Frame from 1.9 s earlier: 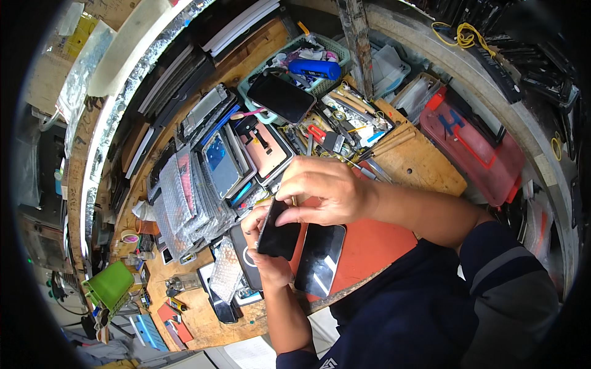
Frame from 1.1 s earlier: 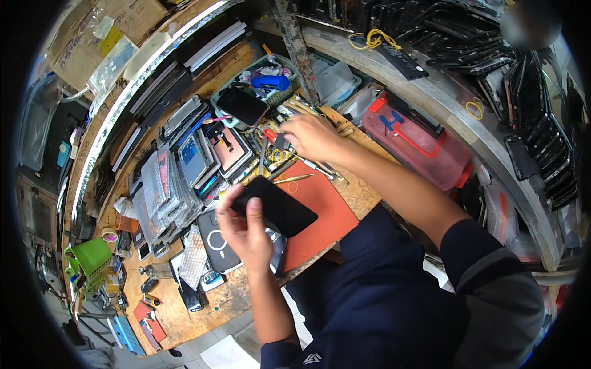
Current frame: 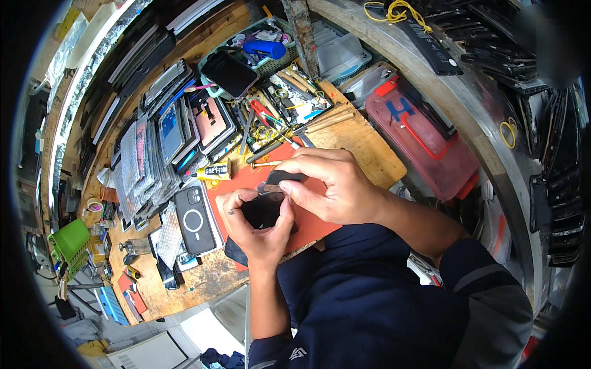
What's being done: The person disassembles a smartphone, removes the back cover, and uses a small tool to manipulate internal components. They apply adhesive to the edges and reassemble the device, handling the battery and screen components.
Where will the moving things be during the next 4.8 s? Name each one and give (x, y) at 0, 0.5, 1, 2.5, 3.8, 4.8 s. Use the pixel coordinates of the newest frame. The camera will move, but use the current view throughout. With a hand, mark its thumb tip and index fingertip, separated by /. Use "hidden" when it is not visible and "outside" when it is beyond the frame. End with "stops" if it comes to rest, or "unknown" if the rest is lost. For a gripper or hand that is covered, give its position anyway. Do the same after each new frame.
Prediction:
black phone screen panel: (265, 210) (264, 212) (263, 215) (258, 219) (276, 203) (272, 210)
black-handled pry tool: (285, 178) (281, 187) (280, 193) (279, 187) (296, 140) (296, 140)
left hand: (286, 197)/(252, 194) (286, 200)/(255, 197) (285, 202)/(253, 201) (204, 219)/(237, 191) (239, 207)/(225, 177) (256, 205)/(249, 199)
right hand: (286, 187)/(279, 173) (284, 194)/(279, 181) (283, 200)/(280, 191) (280, 198)/(284, 187) (314, 143)/(313, 129) (289, 203)/(286, 189)

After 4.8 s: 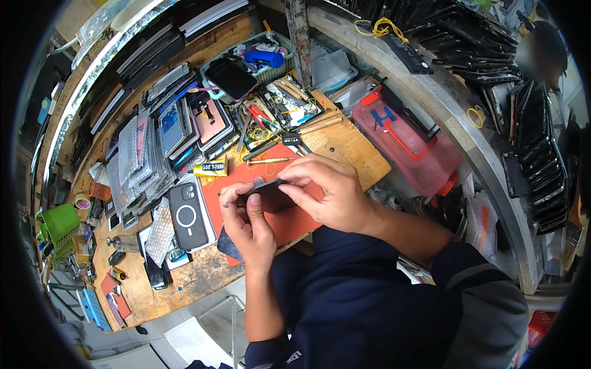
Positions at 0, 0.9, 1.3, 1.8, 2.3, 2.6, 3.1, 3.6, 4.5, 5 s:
black phone screen panel: (271, 196) (282, 205) (292, 214) (289, 200) (287, 207) (292, 204) (296, 218) (296, 214) (292, 211) (282, 189)
left hand: (254, 194)/(248, 187) (270, 211)/(266, 208) (292, 216)/(285, 214) (283, 204)/(284, 202) (294, 209)/(285, 207) (297, 191)/(286, 194) (304, 214)/(296, 228) (302, 203)/(292, 209) (299, 192)/(286, 193) (290, 173)/(278, 174)
right hand: (287, 188)/(285, 174) (306, 210)/(302, 195) (313, 211)/(314, 204) (305, 206)/(299, 196) (304, 213)/(299, 206) (288, 115)/(286, 113) (267, 110)/(262, 108) (264, 128)/(260, 124) (257, 125)/(256, 124) (271, 102)/(271, 97)

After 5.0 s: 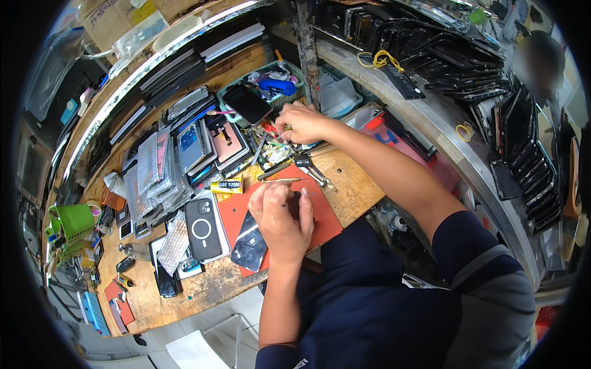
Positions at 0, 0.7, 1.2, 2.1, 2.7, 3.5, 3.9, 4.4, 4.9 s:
black phone screen panel: (294, 205) (303, 205) (305, 206) (298, 206) (291, 208) (280, 210) (278, 211) (280, 214) (268, 216)
small razor blade: (284, 129) (298, 189) (297, 188) (294, 190) (284, 191) (275, 194) (275, 197) (278, 201) (285, 214)
left hand: (301, 191)/(290, 191) (303, 194)/(285, 193) (305, 195)/(290, 190) (278, 196)/(281, 191) (269, 200)/(271, 192) (256, 195)/(255, 191) (255, 194)/(251, 193) (262, 193)/(253, 193) (243, 195)/(236, 201)
right hand: (282, 128)/(281, 124) (307, 192)/(306, 184) (310, 192)/(313, 189) (305, 194)/(303, 188) (295, 195)/(295, 190) (287, 200)/(282, 193) (288, 202)/(284, 197) (290, 207)/(286, 202) (300, 217)/(293, 212)

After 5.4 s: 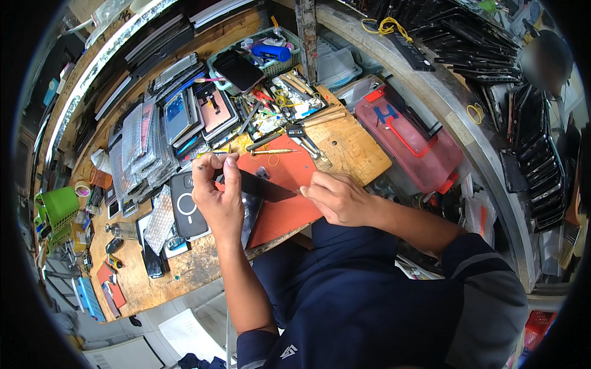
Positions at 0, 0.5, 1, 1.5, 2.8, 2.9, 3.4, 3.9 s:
black phone screen panel: (262, 187) (276, 190) (291, 183) (294, 181) (285, 176) (287, 175) (288, 176) (291, 179)
small razor blade: (299, 192) (283, 159) (280, 161) (285, 159) (284, 149) (286, 149) (288, 151) (285, 155)
left hand: (227, 158)/(221, 165) (257, 181)/(253, 172) (279, 176)/(273, 170) (280, 173)/(273, 165) (277, 163)/(261, 147) (277, 161)/(265, 149) (276, 161)/(268, 152) (273, 160)/(274, 151)
right hand: (310, 195)/(308, 192) (296, 163)/(294, 158) (294, 163)/(292, 156) (301, 164)/(299, 158) (303, 156)/(301, 151) (303, 157)/(300, 151) (300, 158)/(297, 151) (294, 160)/(297, 157)

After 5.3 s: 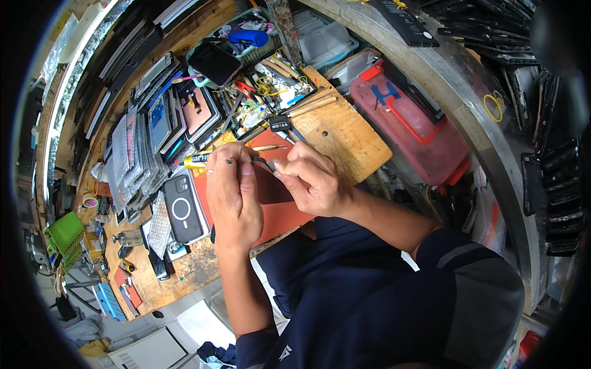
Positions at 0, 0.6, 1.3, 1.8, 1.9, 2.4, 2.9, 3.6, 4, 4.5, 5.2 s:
black phone screen panel: (269, 184) (271, 194) (237, 221) (246, 226) (245, 226) (237, 227) (243, 221) (239, 215) (239, 216) (241, 217) (242, 222)
small razor blade: (271, 166) (299, 174) (191, 163) hidden hidden hidden hidden (303, 132) stops
clear needle-tip squeeze bottle: hidden hidden hidden (108, 179) (108, 179) (128, 203) (297, 155) (312, 206) (301, 210) (299, 223) (295, 232)
left hand: (245, 162)/(246, 160) (263, 169)/(248, 168) (238, 216)/(219, 223) (261, 215)/(232, 227) (272, 214)/(237, 218) (250, 220)/(225, 236) (240, 213)/(217, 215) (239, 210)/(218, 217) (244, 211)/(221, 216) (243, 212)/(223, 217) (237, 220)/(224, 222)
right hand: (281, 169)/(280, 168) (299, 177)/(302, 172) (192, 167)/(191, 162) (117, 224)/(119, 218) (121, 227)/(123, 220) (102, 213)/(102, 211) (279, 158)/(278, 140) (297, 237)/(284, 204) (287, 241)/(271, 209) (296, 242)/(274, 220) (303, 248)/(287, 231)

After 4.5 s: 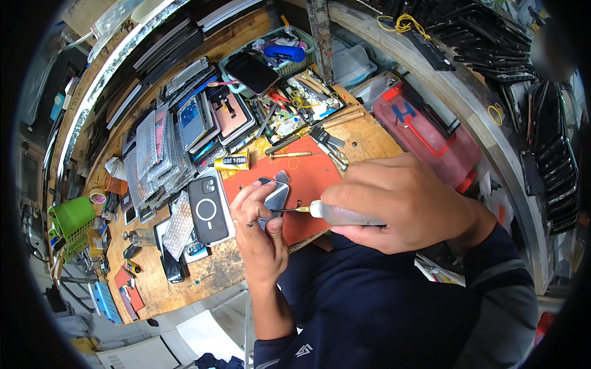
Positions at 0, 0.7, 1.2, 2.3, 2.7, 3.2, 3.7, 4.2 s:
black phone screen panel: (284, 211) (286, 216) (286, 215) (277, 217) (268, 215) (278, 222) (291, 239) (302, 246)
clear needle-tip squeeze bottle: (345, 213) (342, 222) (330, 226) (327, 223) (328, 164) (245, 132) (251, 140) (251, 140)
glossy silver-edged smartphone: (272, 200) (272, 200) (272, 200) (272, 200) (272, 200) (272, 200) (255, 225) (256, 227)
left hand: (286, 207)/(267, 211) (281, 213)/(267, 216) (270, 218)/(257, 216) (254, 221)/(245, 221) (234, 218)/(225, 204) (261, 233)/(242, 214) (297, 269)/(293, 269) (314, 281)/(314, 282)
right hand: (346, 228)/(335, 203) (350, 235)/(343, 214) (338, 240)/(330, 219) (334, 239)/(328, 225) (318, 179)/(317, 154) (246, 145)/(241, 118) (281, 209)/(249, 206) (295, 212)/(258, 200)

